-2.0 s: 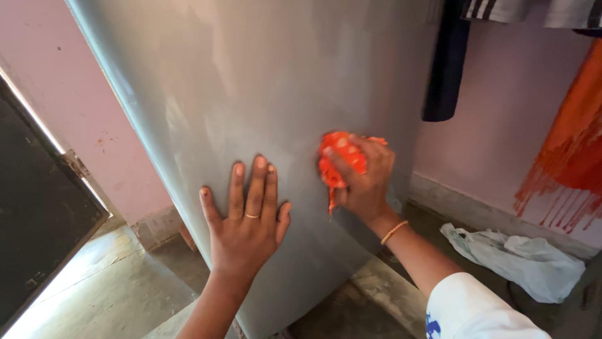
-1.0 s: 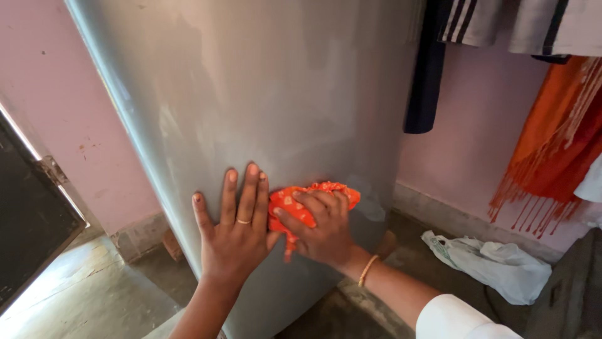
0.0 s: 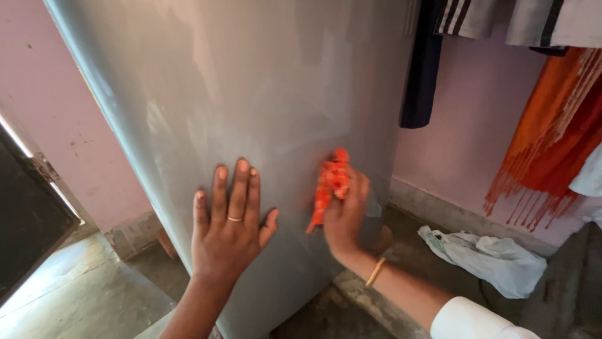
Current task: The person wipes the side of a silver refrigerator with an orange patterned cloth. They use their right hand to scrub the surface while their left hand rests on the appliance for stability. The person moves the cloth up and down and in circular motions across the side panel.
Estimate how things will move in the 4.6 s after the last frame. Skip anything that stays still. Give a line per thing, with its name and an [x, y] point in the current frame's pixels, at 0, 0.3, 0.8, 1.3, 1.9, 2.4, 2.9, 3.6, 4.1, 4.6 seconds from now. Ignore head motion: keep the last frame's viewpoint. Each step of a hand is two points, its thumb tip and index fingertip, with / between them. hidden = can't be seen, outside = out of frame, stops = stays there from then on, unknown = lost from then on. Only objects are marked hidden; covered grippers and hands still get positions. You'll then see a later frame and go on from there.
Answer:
orange patterned cloth: [332, 182] [303, 158] [372, 142] [277, 197] [322, 137] [336, 137] [302, 190] [326, 162] [388, 121] [393, 185]
left hand: [273, 209]/[251, 171] [274, 208]/[250, 170] [273, 209]/[248, 172] [254, 211]/[239, 191] [270, 212]/[244, 175] [268, 212]/[242, 174] [263, 216]/[237, 177] [264, 218]/[239, 179] [266, 222]/[233, 182] [266, 224]/[231, 186]
right hand: [340, 198]/[346, 164] [311, 181]/[303, 143] [369, 160]/[383, 132] [267, 205]/[264, 180] [320, 153]/[322, 116] [335, 150]/[344, 118] [285, 213]/[278, 178] [310, 177]/[310, 140] [382, 133]/[396, 102] [398, 169]/[397, 175]

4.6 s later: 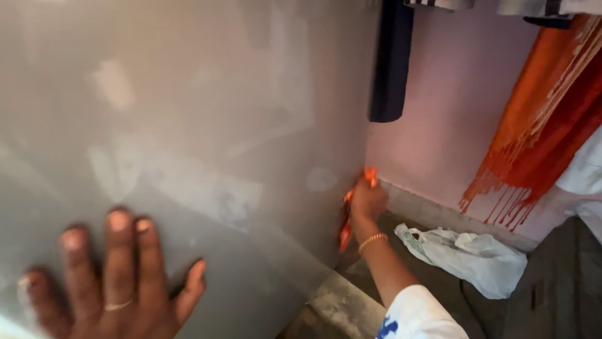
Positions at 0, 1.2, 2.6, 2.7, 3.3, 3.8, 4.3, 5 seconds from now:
orange patterned cloth: [359, 191] [289, 250] [325, 195] [310, 176] outside [87, 215] outside [86, 279]
left hand: [192, 268]/[137, 227] [180, 266]/[137, 214] [192, 249]/[149, 208] [190, 250]/[149, 206] [188, 260]/[156, 222] [185, 287]/[137, 222] [161, 245]/outside [84, 282]/outside
right hand: [364, 173]/[363, 179] [291, 270]/[282, 233] [321, 200]/[328, 165] [305, 190]/[310, 145] [77, 211]/outside [28, 171]/outside outside outside

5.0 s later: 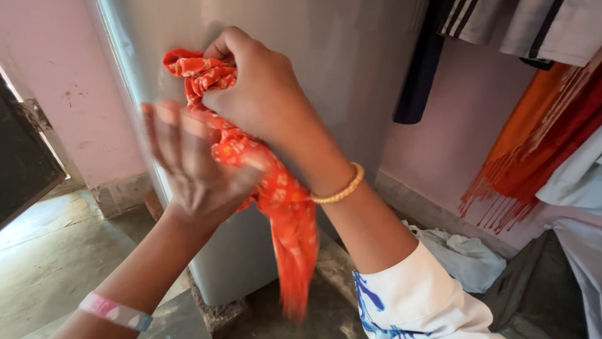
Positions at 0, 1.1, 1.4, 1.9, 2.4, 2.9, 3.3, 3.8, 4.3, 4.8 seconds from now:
orange patterned cloth: [246, 155] [216, 125] [186, 112] [192, 95] [186, 81] [194, 195] [168, 96] [173, 152] [233, 139] [190, 119]
left hand: [259, 150]/[241, 134] [204, 121]/[196, 68] [190, 134]/[132, 93] [263, 138]/[234, 74] [215, 108]/[205, 68] [215, 210]/[206, 194] [184, 114]/[133, 72] [185, 161]/[147, 122] [264, 150]/[172, 100] [218, 130]/[211, 104]
right hand: [209, 91]/[214, 56] [238, 104]/[229, 89] [223, 95]/[191, 65] [255, 49]/[237, 28] [251, 62]/[256, 28] [253, 65]/[259, 30] [254, 66]/[263, 33] [254, 67]/[261, 38] [258, 66]/[264, 40] [259, 67]/[267, 41]

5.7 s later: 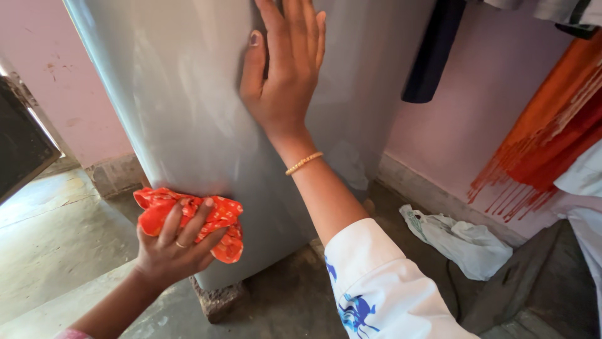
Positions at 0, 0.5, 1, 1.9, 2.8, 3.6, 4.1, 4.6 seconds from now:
orange patterned cloth: [193, 218] [171, 146] [181, 214] [192, 144] [189, 121] [168, 145] [217, 48] [214, 52]
left hand: [216, 239]/[222, 225] [207, 156]/[181, 119] [221, 237]/[198, 203] [232, 159]/[234, 120] [254, 145]/[230, 99] [143, 159]/[63, 92] [208, 123]/[169, 60] [192, 117]/[146, 67]
right hand: [260, 37]/outside [261, 37]/[265, 0] [263, 39]/[263, 3] [262, 37]/[262, 3] [237, 132]/[214, 121] [163, 177]/[137, 152] [232, 65]/[222, 44] [215, 53]/[215, 4]

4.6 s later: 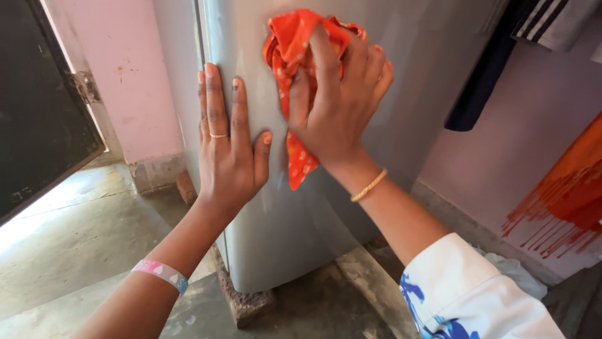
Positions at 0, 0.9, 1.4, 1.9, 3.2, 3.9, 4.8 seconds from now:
orange patterned cloth: [303, 71] [310, 180] [319, 147] [313, 178] [373, 147] [378, 176] [282, 246]
left hand: [266, 127]/[236, 79] [268, 136]/[270, 95] [268, 135]/[276, 98] [266, 137]/[269, 101] [270, 142]/[269, 105] [275, 137]/[272, 100] [266, 139]/[257, 99]
right hand: [302, 72]/[314, 28] [284, 187]/[298, 170] [314, 146]/[333, 130] [292, 191]/[304, 176] [375, 144]/[395, 130] [389, 170]/[400, 164] [271, 278]/[263, 277]

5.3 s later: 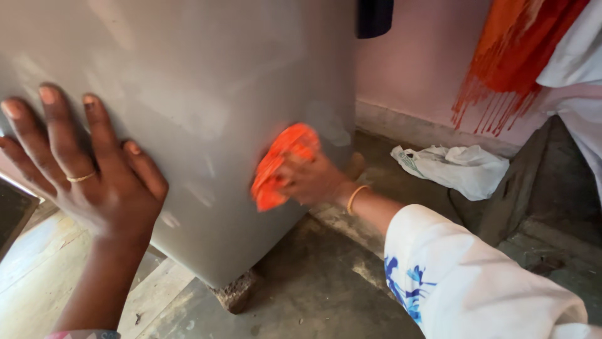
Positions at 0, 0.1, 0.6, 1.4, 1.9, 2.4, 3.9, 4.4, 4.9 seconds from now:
orange patterned cloth: [282, 165] [298, 152] [279, 209] [271, 233] [310, 150] [233, 69] [135, 126] [226, 0] [301, 56]
left hand: [124, 147]/[89, 102] [124, 145]/[90, 100] [127, 141]/[96, 97] [129, 148]/[94, 102] [124, 149]/[90, 106] [121, 151]/[83, 107] [133, 155]/[75, 118] [115, 167]/[80, 130] [118, 163]/[80, 123]
right hand: [289, 192]/[275, 186] [300, 180]/[297, 165] [273, 211]/[291, 184] [273, 252]/[270, 251] [311, 140]/[322, 115] [254, 88]/[248, 63] [116, 182]/[129, 144] outside [300, 68]/[310, 45]

